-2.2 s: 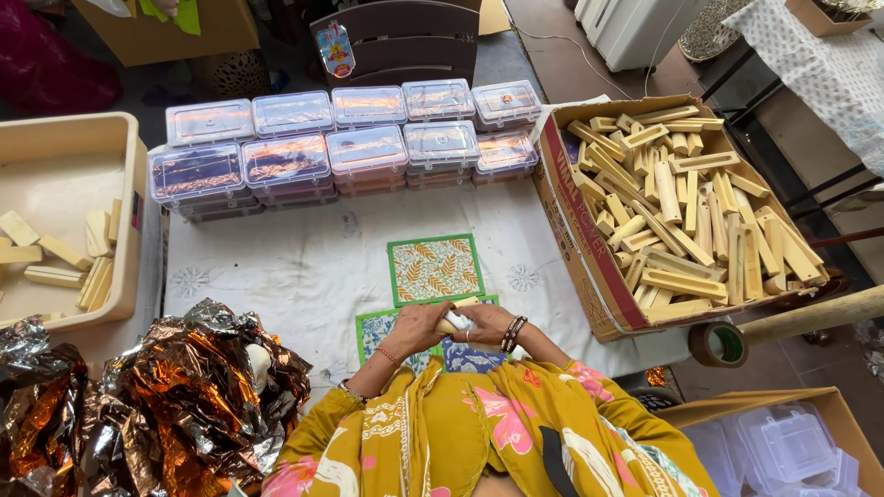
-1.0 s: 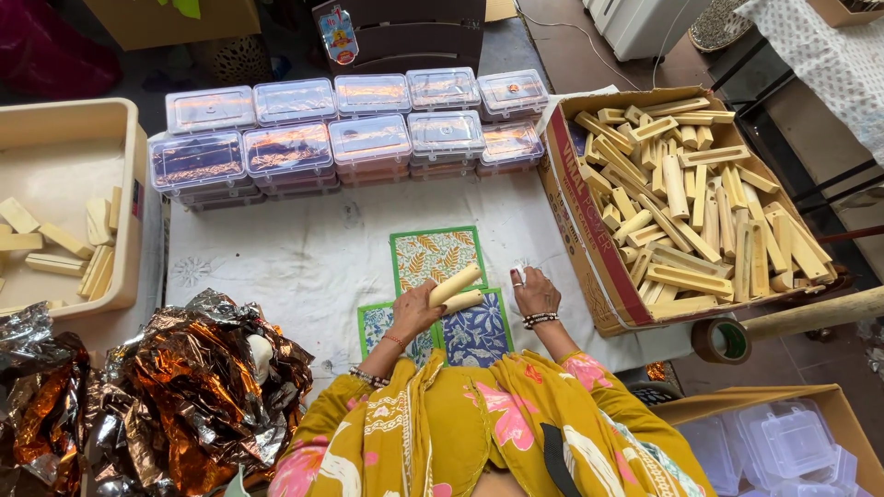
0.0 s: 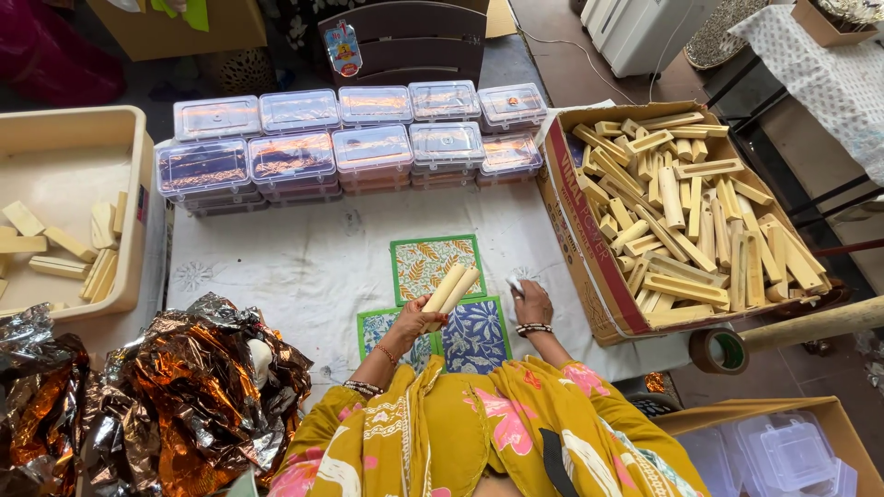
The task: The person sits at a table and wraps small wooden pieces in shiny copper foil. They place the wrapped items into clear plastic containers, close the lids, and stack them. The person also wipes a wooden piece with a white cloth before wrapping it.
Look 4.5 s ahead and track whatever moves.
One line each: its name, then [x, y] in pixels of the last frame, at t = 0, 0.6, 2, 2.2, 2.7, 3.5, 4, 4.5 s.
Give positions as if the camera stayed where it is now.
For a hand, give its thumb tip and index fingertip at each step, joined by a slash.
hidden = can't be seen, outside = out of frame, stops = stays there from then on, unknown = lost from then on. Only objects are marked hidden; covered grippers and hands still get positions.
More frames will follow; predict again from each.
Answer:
pair of pale wooden pieces: [450, 290] [464, 312] [446, 291] [438, 280] [447, 272] [448, 292] [433, 294] [426, 310]
white wiping cloth: [517, 283] [488, 280] [536, 272] [530, 280] [503, 248] [503, 248] [503, 248] [496, 241]
left hand: [445, 315]/[444, 299] [461, 343]/[463, 305] [451, 326]/[449, 296] [444, 311]/[440, 284] [455, 301]/[443, 273] [437, 281]/[452, 280] [434, 315]/[426, 292] [417, 328]/[409, 304]
right hand: [514, 292]/[517, 281] [485, 285]/[487, 275] [530, 282]/[539, 271] [529, 305]/[539, 285] [465, 284]/[465, 277] [456, 296]/[453, 283] [469, 298]/[470, 288] [484, 276]/[484, 261]

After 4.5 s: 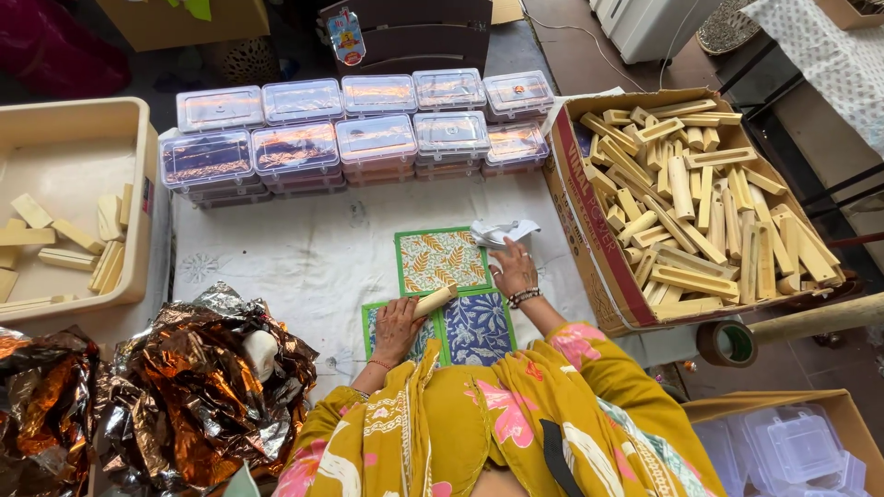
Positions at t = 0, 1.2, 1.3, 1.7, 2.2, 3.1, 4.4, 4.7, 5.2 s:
pair of pale wooden pieces: [432, 301] [433, 304] [433, 304] [435, 302] [432, 304] [451, 305] [487, 258] [512, 238] [497, 260]
white wiping cloth: [503, 232] [523, 281] [525, 286] [658, 246] [629, 261] [643, 260] stops
left hand: [424, 319]/[416, 296] [422, 321]/[414, 300] [423, 321]/[416, 301] [424, 318]/[416, 299] [422, 320]/[413, 301] [433, 315]/[437, 302] [410, 338]/[399, 318] stops
right hand: [490, 267]/[491, 253] [533, 300]/[526, 289] [536, 299]/[527, 289] [646, 266]/[655, 255] [611, 266]/[629, 276] [500, 295]/[504, 268] [483, 282]/[484, 267] [491, 257]/[500, 247] [482, 280]/[484, 266]

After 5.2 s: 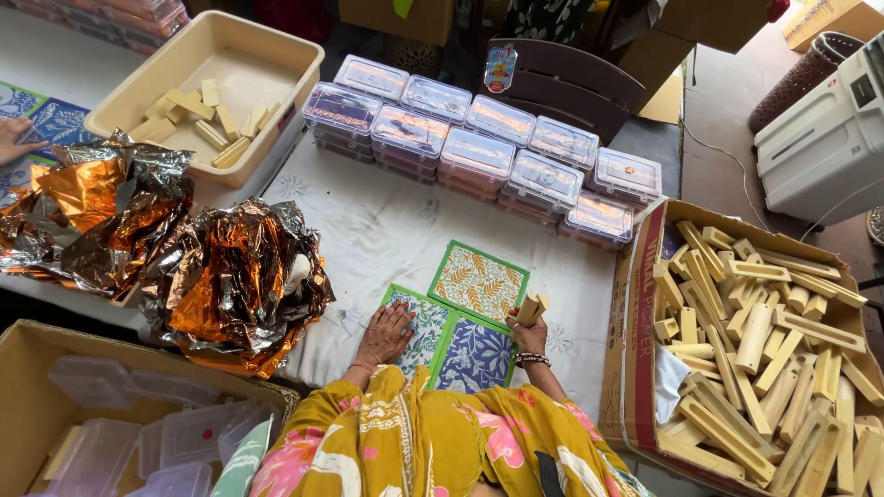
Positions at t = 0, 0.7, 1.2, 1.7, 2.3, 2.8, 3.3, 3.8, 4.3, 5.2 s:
pair of pale wooden pieces: [530, 309] [527, 312] [506, 290] [499, 291] [504, 278] [490, 290] [488, 290] [513, 282] [470, 302] [458, 315]
left hand: [411, 331]/[414, 311] [411, 331]/[413, 312] [411, 331]/[413, 312] [411, 331]/[413, 313] [410, 332]/[412, 314] [411, 331]/[414, 313] [412, 332]/[414, 313] [412, 332]/[415, 313] [423, 318]/[409, 290] [337, 278]/[331, 269]
right hand: [507, 319]/[515, 307] [507, 314]/[515, 306] [506, 308]/[519, 293] [513, 308]/[513, 291] [510, 300]/[517, 285] [510, 305]/[508, 286] [502, 305]/[507, 294] [496, 289]/[510, 280] [480, 316]/[486, 301] [477, 328]/[476, 308]

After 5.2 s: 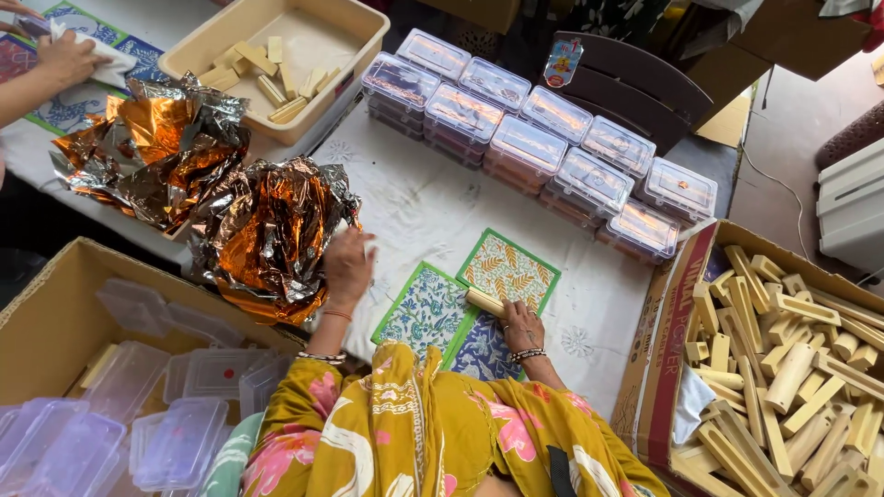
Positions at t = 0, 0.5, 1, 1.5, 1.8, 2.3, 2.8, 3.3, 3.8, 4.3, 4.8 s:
pair of pale wooden pieces: [488, 304] [499, 284] [492, 274] [503, 280] stops
copper and silver foil sheet: hidden hidden hidden hidden hidden hidden hidden [322, 220] [310, 230] [455, 197] [493, 255]
left hand: [376, 248]/[372, 237] [309, 204]/[283, 186] [312, 212]/[304, 210] [329, 235]/[322, 225] [328, 238]/[326, 227] [327, 232]/[327, 225] [361, 239]/[340, 209] [362, 233]/[333, 206] [362, 237]/[336, 210] [349, 217]/[338, 202] [470, 256]/[457, 228]
right hand: [503, 321]/[504, 300] [508, 306]/[515, 290] [499, 291]/[514, 269] [359, 254]/[358, 228] [331, 240]/[330, 224] [329, 229]/[331, 222] [311, 247]/[319, 226] [316, 254]/[316, 238] [345, 237]/[329, 222] [553, 244]/[522, 233] [552, 280]/[526, 269]

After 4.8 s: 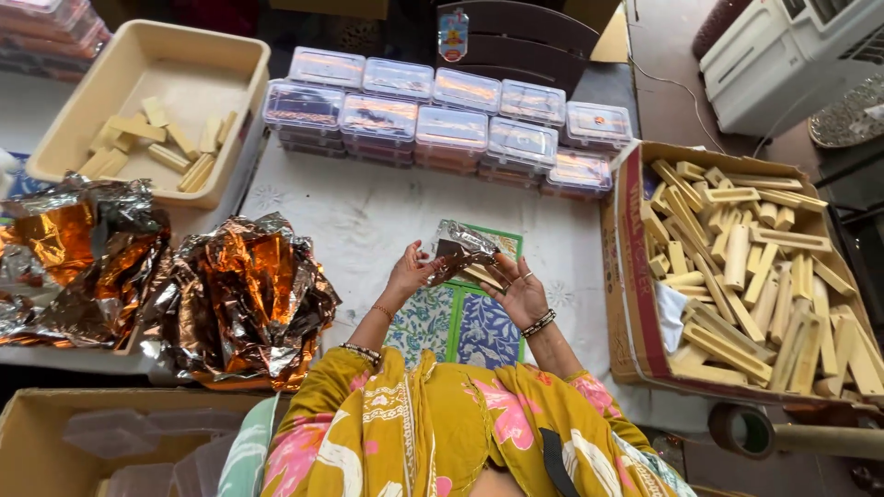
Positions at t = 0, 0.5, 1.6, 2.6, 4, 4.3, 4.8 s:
pair of pale wooden pieces: [485, 276] [485, 276] [503, 264] [500, 263] [523, 275] [532, 273] [482, 272]
copper and silver foil sheet: [463, 251] [453, 251] [450, 249] [471, 254] [480, 262] [482, 256] [485, 246]
left hand: [440, 260]/[418, 236] [450, 253]/[450, 249] [433, 279]/[438, 277] [490, 261]/[488, 252] [486, 312]/[483, 291] [482, 306]/[481, 283] [462, 285]/[453, 250]
right hand: [524, 257]/[498, 255] [522, 268]/[505, 265] [513, 284]/[519, 268] [514, 269]/[502, 260] [518, 289]/[517, 275] [526, 288]/[527, 272] [497, 282]/[494, 268]

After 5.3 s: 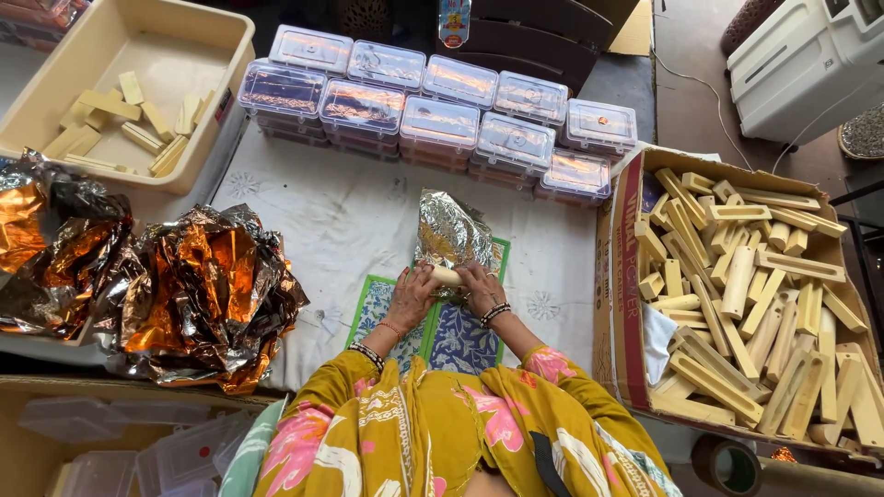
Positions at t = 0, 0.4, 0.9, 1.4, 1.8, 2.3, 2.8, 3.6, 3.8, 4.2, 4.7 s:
copper and silver foil sheet: [452, 240] [459, 266] [458, 244] [454, 245] [451, 245] [447, 243] [458, 253] [454, 257] [451, 264] [448, 260] [450, 270]
left hand: [438, 299]/[438, 281] [433, 279]/[437, 274] [436, 267]/[437, 265] [440, 274]/[450, 265] [435, 275]/[447, 264] [436, 279]/[444, 255] [435, 283]/[442, 269] [435, 277]/[442, 264] [434, 284]/[439, 273] [434, 275]/[439, 261] [437, 293]/[442, 268]
right hand: [460, 287]/[455, 269] [466, 283]/[461, 266] [471, 283]/[465, 271] [475, 280]/[470, 272] [496, 267]/[497, 262] [475, 279]/[464, 263] [470, 285]/[463, 279] [469, 288]/[464, 274] [467, 287]/[467, 281] [462, 285]/[467, 267] [465, 291]/[470, 278]

